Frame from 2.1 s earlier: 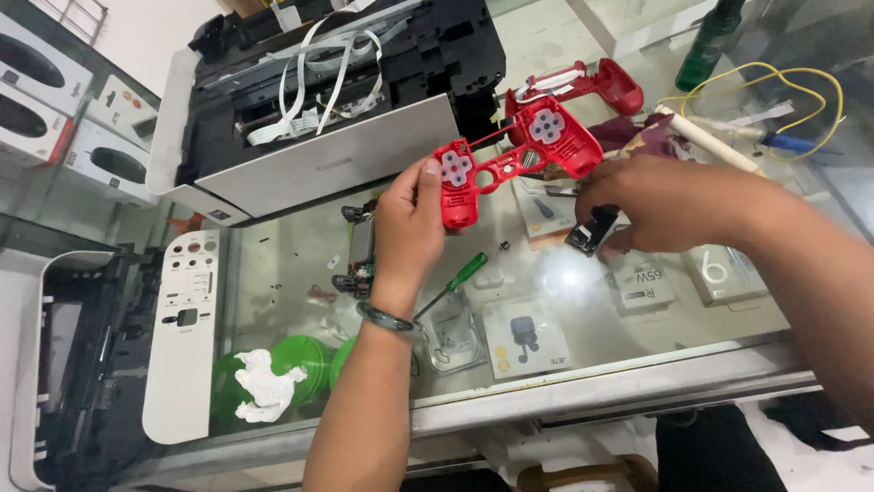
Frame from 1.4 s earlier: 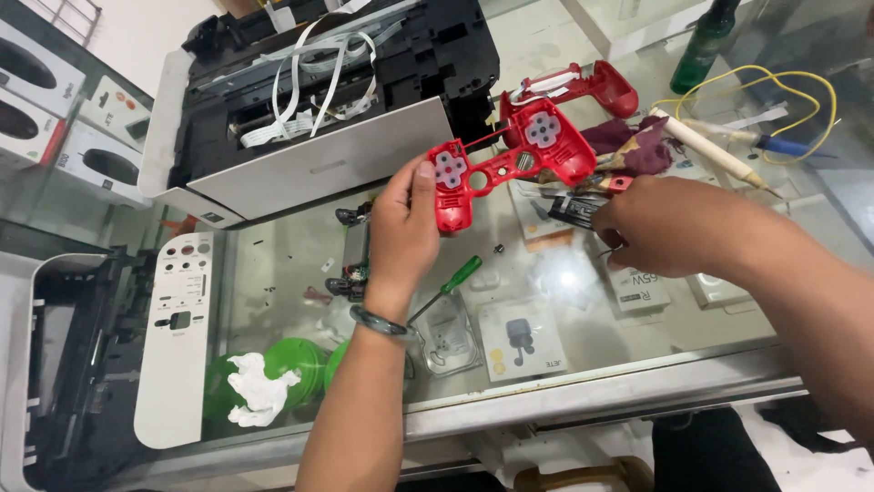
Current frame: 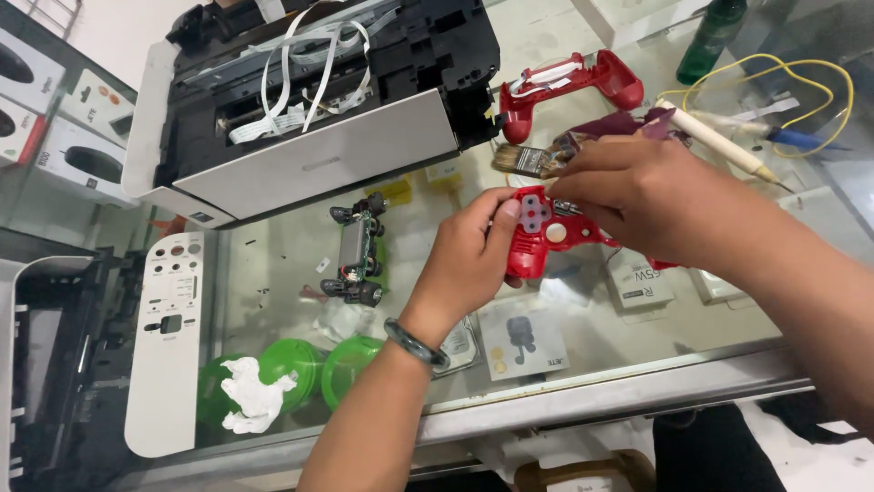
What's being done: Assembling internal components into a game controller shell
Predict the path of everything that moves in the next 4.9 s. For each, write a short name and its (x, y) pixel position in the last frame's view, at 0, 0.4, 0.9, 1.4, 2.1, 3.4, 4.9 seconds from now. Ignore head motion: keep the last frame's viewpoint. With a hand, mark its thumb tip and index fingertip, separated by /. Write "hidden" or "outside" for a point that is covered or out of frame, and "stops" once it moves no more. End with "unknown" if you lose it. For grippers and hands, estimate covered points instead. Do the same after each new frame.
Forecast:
red controller front shell with gray button pads: (580, 230) (585, 236) (584, 236) (586, 237) (587, 234) (537, 189) (551, 225)
left hand: (513, 205)/(527, 208) (520, 209)/(532, 208) (519, 208)/(530, 206) (520, 209)/(533, 208) (518, 207)/(532, 208) (455, 181)/(472, 169) (461, 190)/(488, 187)
right hand: (575, 197)/(553, 195) (566, 208)/(557, 203) (575, 197)/(556, 194) (572, 199)/(562, 194) (595, 190)/(554, 195) (653, 79)/(641, 82) (569, 146)/(552, 156)

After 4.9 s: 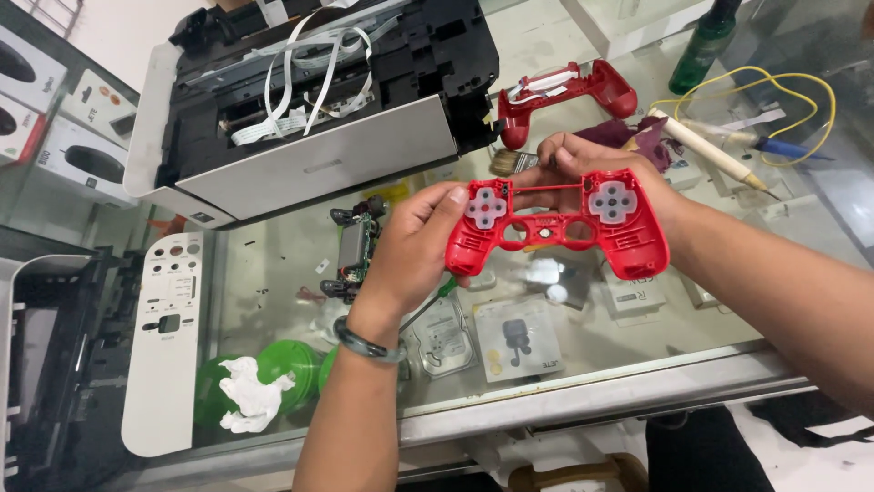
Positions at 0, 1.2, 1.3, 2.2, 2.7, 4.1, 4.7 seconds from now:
left hand: (460, 194)/(487, 190) (456, 191)/(482, 185) (460, 189)/(486, 203) (464, 190)/(482, 195) (464, 190)/(483, 196) (476, 195)/(489, 200) (493, 202)/(504, 201)
right hand: (566, 152)/(549, 161) (579, 135)/(563, 137) (595, 106)/(591, 109) (593, 161)/(575, 172) (589, 170)/(578, 171) (592, 167)/(590, 158) (593, 163)/(619, 184)

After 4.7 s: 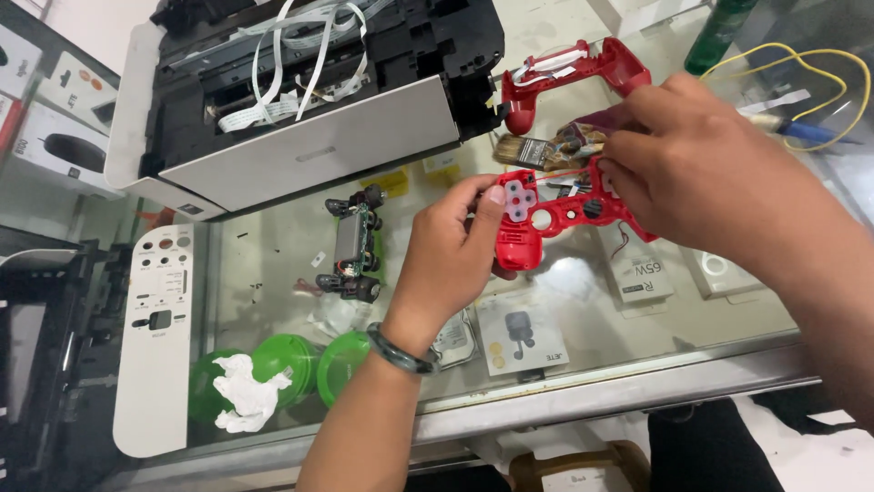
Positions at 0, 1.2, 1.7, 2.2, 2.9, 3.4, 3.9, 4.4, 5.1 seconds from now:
red controller front shell with gray button pads: (568, 212) (571, 213) (568, 222) (571, 233) (577, 227) (575, 227) (577, 223) (572, 214) (572, 204)
left hand: (498, 192)/(508, 190) (498, 194)/(511, 192) (503, 198)/(514, 199) (507, 203)/(519, 210) (502, 200)/(517, 203) (503, 199)/(516, 202) (502, 199)/(516, 199) (502, 198)/(513, 207) (500, 196)/(509, 202)
right hand: (604, 149)/(632, 172) (632, 158)/(623, 151) (618, 166)/(616, 166) (623, 176)/(626, 185) (640, 166)/(623, 172) (642, 175)/(627, 173) (644, 156)/(640, 156) (621, 153)/(617, 154) (606, 137)/(615, 147)

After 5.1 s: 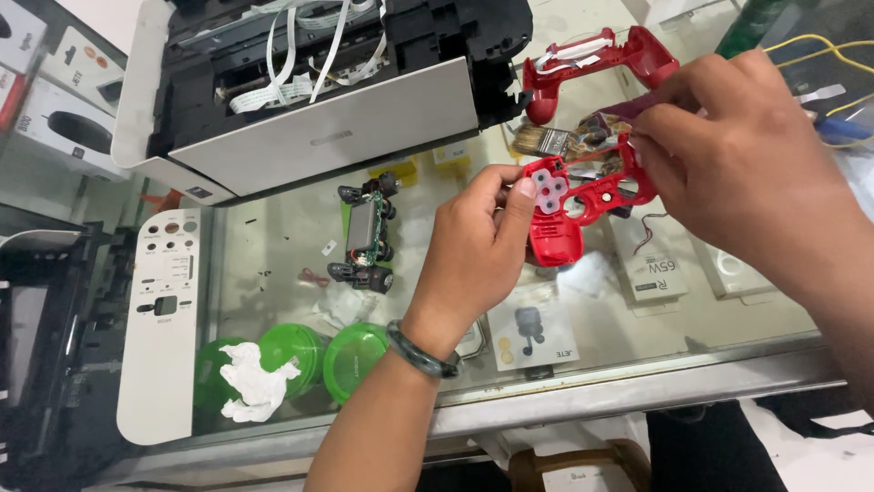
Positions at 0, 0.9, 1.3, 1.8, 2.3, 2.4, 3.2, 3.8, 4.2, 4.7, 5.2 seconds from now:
red controller front shell with gray button pads: (602, 194) (606, 191) (607, 191) (610, 205) (600, 187) (587, 178) (565, 194) (550, 195) (548, 194) (537, 183) (538, 172)
left hand: (527, 184)/(534, 191) (524, 181)/(535, 188) (523, 180)/(534, 185) (529, 185)/(541, 189) (510, 174)/(524, 172) (500, 168)/(514, 173) (511, 185)/(500, 183) (503, 182)/(489, 176) (501, 180)/(489, 178) (507, 183)/(468, 141) (535, 218)/(519, 179)
right hand: (638, 126)/(647, 137) (697, 119)/(663, 124) (691, 116)/(645, 101) (616, 194)/(590, 179) (819, 1)/outside (682, 76)/(641, 89) (609, 154)/(633, 174) (597, 159)/(589, 159) (595, 158)/(586, 158) (586, 150)/(594, 161) (593, 142)/(585, 141)

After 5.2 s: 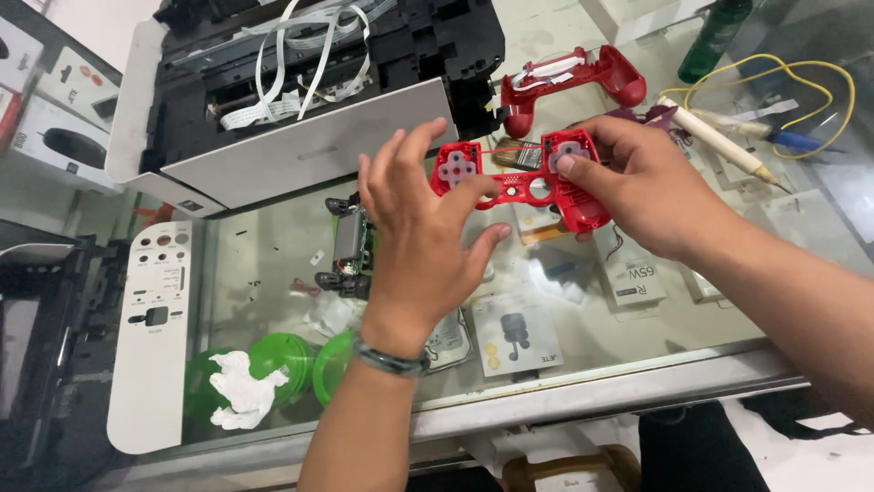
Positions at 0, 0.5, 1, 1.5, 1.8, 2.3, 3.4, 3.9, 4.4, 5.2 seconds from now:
red controller front shell with gray button pads: (512, 187) (512, 194) (510, 195) (505, 204) (511, 204) (509, 206) (508, 207) (508, 208) (510, 208) (511, 200)
left hand: (508, 230)/(491, 195) (504, 211)/(509, 204) (502, 206)/(511, 208) (424, 166)/(410, 150) (455, 178)/(455, 163) (463, 185)/(460, 163) (463, 190)/(461, 164) (462, 189)/(464, 166) (461, 180)/(464, 172) (465, 194)/(461, 170)
right hand: (561, 159)/(555, 157) (556, 163)/(550, 170) (553, 163)/(544, 174) (550, 169)/(547, 184) (555, 163)/(556, 177) (552, 163)/(551, 179) (551, 167)/(547, 180) (551, 166)/(550, 182) (551, 166)/(558, 184) (572, 147)/(550, 153)

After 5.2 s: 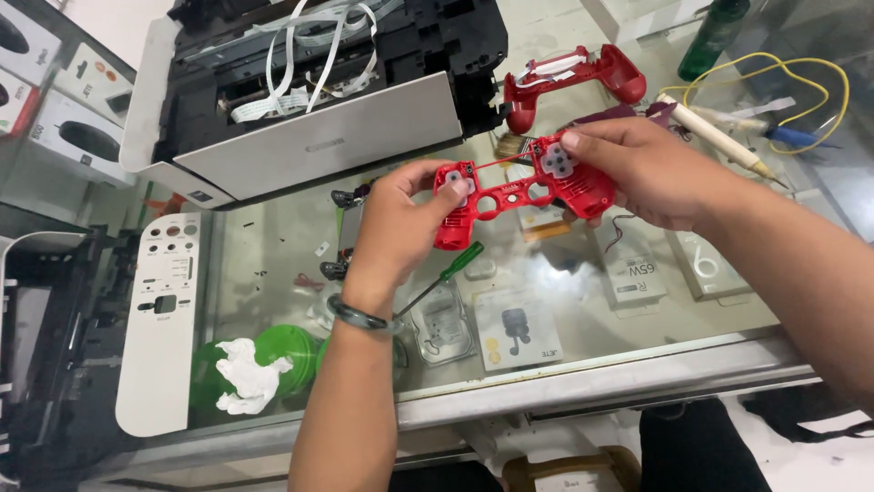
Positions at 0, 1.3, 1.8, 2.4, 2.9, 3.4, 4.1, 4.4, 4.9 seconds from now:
red controller front shell with gray button pads: (512, 194) (496, 171) (518, 191) (546, 229) (549, 240) (550, 239) (561, 253) stops
black controller touchpad: hidden (575, 204) (647, 56) (577, 155) (564, 168) (548, 189) (570, 225) stops
left hand: (467, 187)/(463, 164) (428, 153)/(442, 149) (452, 162)/(465, 157) (494, 185)/(507, 185) (500, 191)/(514, 188) (503, 190)/(515, 187) (514, 198)/(530, 195) stops
right hand: (572, 142)/(551, 149) (595, 216)/(602, 222) (666, 72)/(680, 75) (592, 165)/(588, 134) (594, 184)/(583, 156) (578, 203)/(568, 192) (589, 198)/(557, 214) stops

